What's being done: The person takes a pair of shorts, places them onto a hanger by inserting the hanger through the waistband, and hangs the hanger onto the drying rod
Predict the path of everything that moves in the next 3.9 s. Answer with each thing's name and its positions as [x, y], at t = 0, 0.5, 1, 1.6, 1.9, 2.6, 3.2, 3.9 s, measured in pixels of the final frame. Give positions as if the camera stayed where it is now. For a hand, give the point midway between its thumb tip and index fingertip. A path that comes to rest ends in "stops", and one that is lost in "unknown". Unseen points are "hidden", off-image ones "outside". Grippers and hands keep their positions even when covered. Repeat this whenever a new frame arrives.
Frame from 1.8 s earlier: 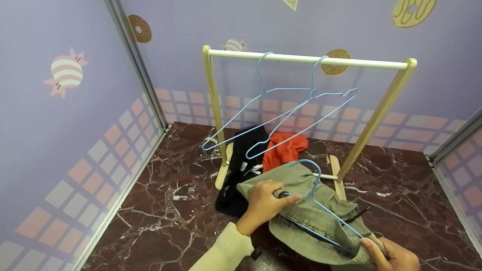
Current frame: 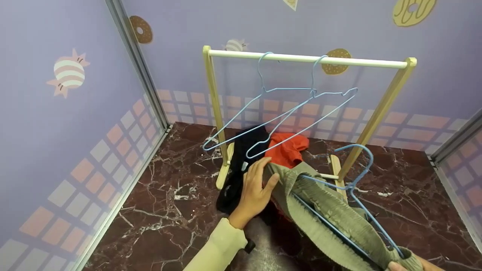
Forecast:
olive green shorts: hidden hidden [354, 210] [364, 203] [362, 194] [362, 178] [353, 172] [350, 173]
blue wire hanger: hidden hidden [387, 166] [395, 144] [390, 132] [382, 109] [367, 109] [368, 111]
red-orange shorts: [286, 151] [286, 151] [286, 151] [286, 151] [286, 151] [286, 175] [286, 180] [290, 186]
left hand: [273, 164] [270, 169] [281, 185] [292, 201] [289, 202] [282, 211] [285, 197] [285, 193]

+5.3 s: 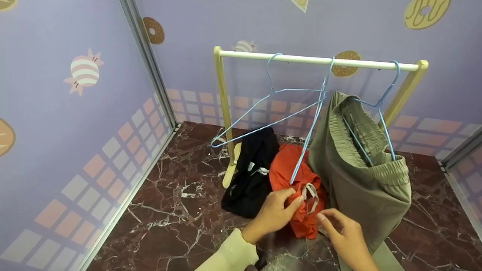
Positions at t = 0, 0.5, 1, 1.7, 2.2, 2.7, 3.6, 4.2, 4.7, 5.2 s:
red-orange shorts: [298, 188] [299, 188] [300, 187] [302, 187] [305, 190] [308, 197] [314, 206] [315, 210] [315, 211] [312, 215]
left hand: [297, 198] [306, 202] [314, 210] [321, 220] [315, 205] [312, 203] [300, 203] [289, 193] [281, 194] [282, 202]
right hand: [314, 211] [306, 207] [312, 201] [319, 203] [328, 202] [318, 207] [332, 207] [340, 211] [348, 207] [347, 206]

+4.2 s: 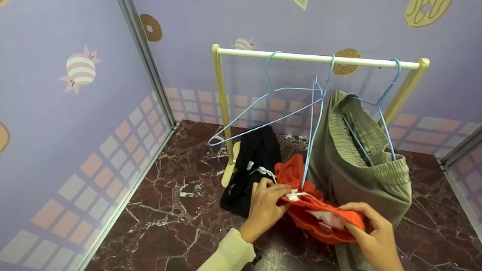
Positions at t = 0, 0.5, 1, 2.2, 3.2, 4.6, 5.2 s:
red-orange shorts: [315, 209] [314, 211] [311, 215] [303, 220] [303, 222] [298, 221] [299, 221]
blue wire hanger: [316, 123] [316, 123] [316, 123] [316, 123] [316, 123] [317, 117] [327, 113]
left hand: [289, 193] [280, 193] [282, 202] [284, 204] [288, 196] stops
right hand: [339, 210] [348, 207] [347, 206] [330, 204] [325, 170] [308, 159] [315, 157]

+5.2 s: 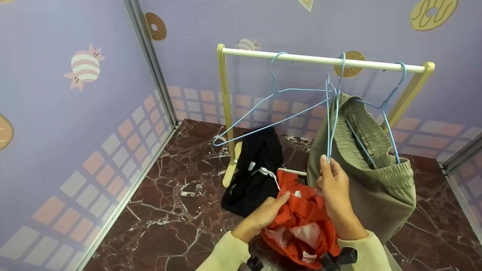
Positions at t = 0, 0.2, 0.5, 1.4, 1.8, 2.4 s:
blue wire hanger: [332, 114] [334, 115] [336, 116] [346, 121] [348, 130] [347, 142]
left hand: [289, 199] [289, 199] [289, 200] [284, 191] [282, 185] [279, 182]
right hand: [318, 159] [320, 157] [326, 154] [334, 176] [339, 178] [345, 192]

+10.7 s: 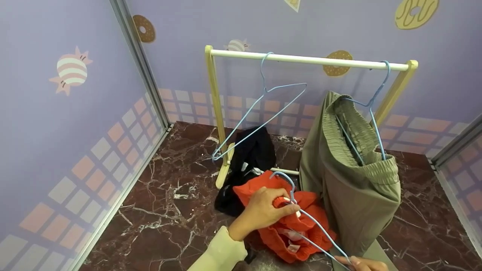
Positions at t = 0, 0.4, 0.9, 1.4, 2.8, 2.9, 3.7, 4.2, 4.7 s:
red-orange shorts: [288, 220] [289, 222] [290, 222] [290, 222] [290, 224] [291, 225] [301, 226] [306, 225] [311, 226]
blue wire hanger: [298, 217] [297, 217] [296, 216] [298, 215] [298, 215] [298, 215] [298, 209] stops
left hand: [291, 204] [287, 207] [289, 202] [284, 196] [283, 195] [282, 195] [277, 192] [276, 193] [278, 196]
right hand: [339, 253] [339, 250] [341, 251] [337, 242] [316, 231] [318, 229] [336, 229] [347, 227] [358, 226]

